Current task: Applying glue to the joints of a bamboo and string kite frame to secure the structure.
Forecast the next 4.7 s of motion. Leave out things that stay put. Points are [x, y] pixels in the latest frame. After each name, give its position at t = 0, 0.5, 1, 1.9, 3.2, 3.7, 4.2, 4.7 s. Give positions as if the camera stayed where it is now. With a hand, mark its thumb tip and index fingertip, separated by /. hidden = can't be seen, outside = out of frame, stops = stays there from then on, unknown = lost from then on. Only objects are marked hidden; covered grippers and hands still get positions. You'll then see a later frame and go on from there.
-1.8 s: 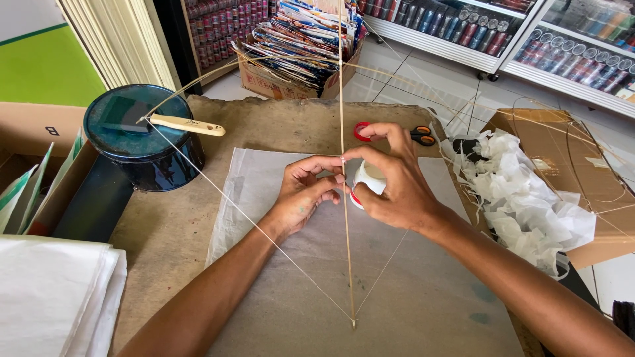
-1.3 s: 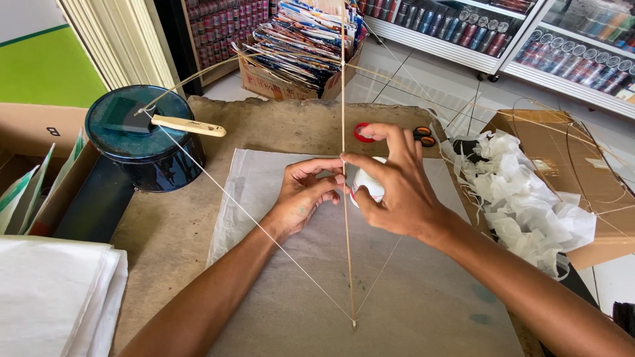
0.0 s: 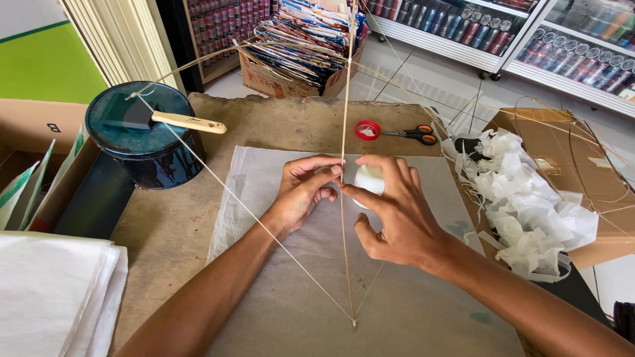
right hand: [366, 219]/[346, 195] [367, 209]/[345, 186] [377, 221]/[351, 202] [371, 210]/[347, 190] [366, 182]/[344, 154] [365, 195]/[340, 169] [363, 208]/[334, 185] [364, 232]/[331, 213]

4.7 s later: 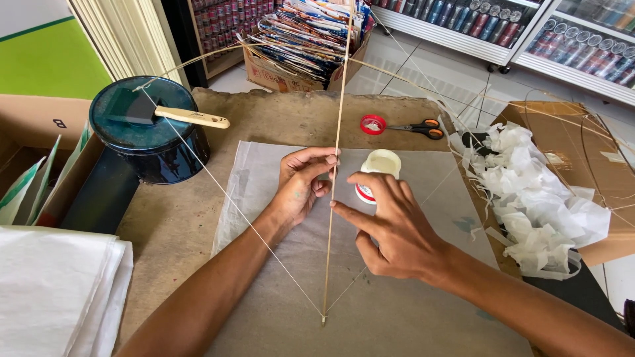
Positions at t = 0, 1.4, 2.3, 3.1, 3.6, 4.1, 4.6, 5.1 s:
bamboo and string kite frame: [337, 141] [330, 131] [350, 98] [353, 91] [357, 91] stops
left hand: [335, 159]/[339, 150] [331, 150]/[335, 142] [346, 169]/[349, 151] [350, 171]/[352, 154] stops
right hand: [369, 229]/[336, 209] [343, 241]/[354, 217] [351, 197]/[366, 173] [373, 189]/[380, 171] [369, 188]/[380, 172] [375, 190]/[382, 171] [368, 193]/[357, 165] [366, 191]/[354, 159]

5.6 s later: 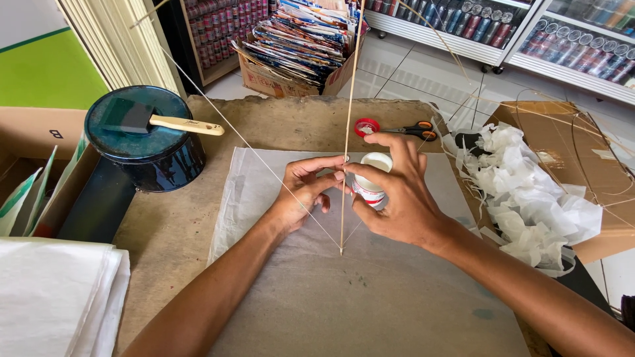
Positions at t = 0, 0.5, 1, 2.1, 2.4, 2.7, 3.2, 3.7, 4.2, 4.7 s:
right hand: [361, 199]/[348, 173] [357, 212]/[346, 192] [353, 223]/[343, 205] [357, 211]/[345, 186] [355, 232]/[342, 210] [356, 230]/[341, 212] [368, 178]/[360, 162] [361, 190]/[374, 177] [362, 193]/[373, 176] [361, 226]/[348, 213]

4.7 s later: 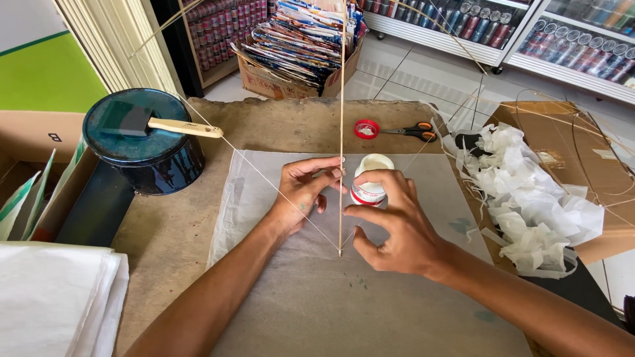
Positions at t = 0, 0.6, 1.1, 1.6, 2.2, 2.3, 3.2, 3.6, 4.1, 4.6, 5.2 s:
bamboo and string kite frame: [342, 98] [337, 96] [335, 83] [349, 72] [348, 73] [347, 73] [341, 78] [339, 81] [338, 92] [340, 98] [337, 90]
right hand: [360, 229]/[347, 216] [341, 231]/[344, 209] [345, 220]/[356, 200] [345, 210]/[359, 192] [343, 211]/[342, 194] [343, 211]/[340, 194] [340, 209]/[336, 193] [340, 215]/[338, 207] [350, 209]/[341, 192] [349, 211]/[341, 192] [346, 223]/[342, 202]

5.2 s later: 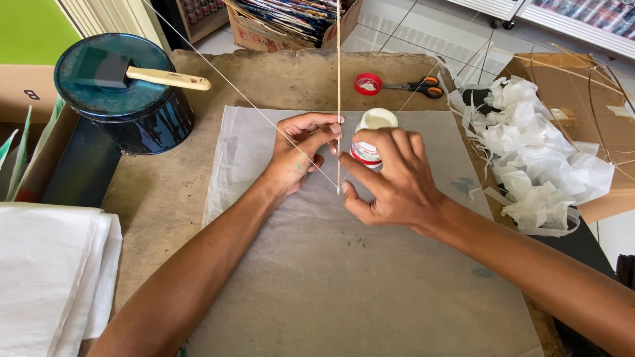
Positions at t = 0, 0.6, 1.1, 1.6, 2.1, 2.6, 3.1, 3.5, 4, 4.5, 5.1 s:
right hand: [346, 180]/[343, 158] [351, 194]/[340, 175] [353, 184]/[344, 161] [355, 195]/[344, 178] [354, 181]/[344, 166] [347, 178]/[341, 159] [342, 174]/[336, 152] [353, 189]/[346, 178] [355, 197]/[343, 186] [356, 201]/[345, 193] [347, 184]/[345, 180]

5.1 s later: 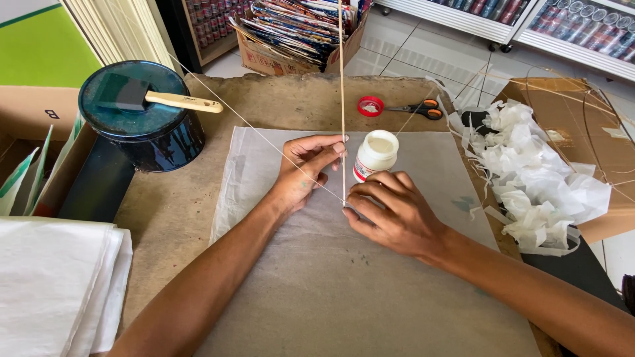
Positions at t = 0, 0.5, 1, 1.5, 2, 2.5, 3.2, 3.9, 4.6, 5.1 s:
bamboo and string kite frame: [341, 52] [337, 46] [333, 46] [329, 38] stops
left hand: [343, 147]/[345, 135] [341, 144]/[346, 124] [341, 150]/[342, 118] [340, 148]/[339, 115] stops
right hand: [349, 202]/[347, 199] [355, 192]/[348, 193] [357, 193]/[350, 193] [367, 167]/[382, 147] [360, 167]/[372, 152] [361, 167]/[374, 150] [350, 196]/[351, 178] [349, 198]/[346, 182] [353, 188]/[345, 172] [357, 206]/[345, 193]

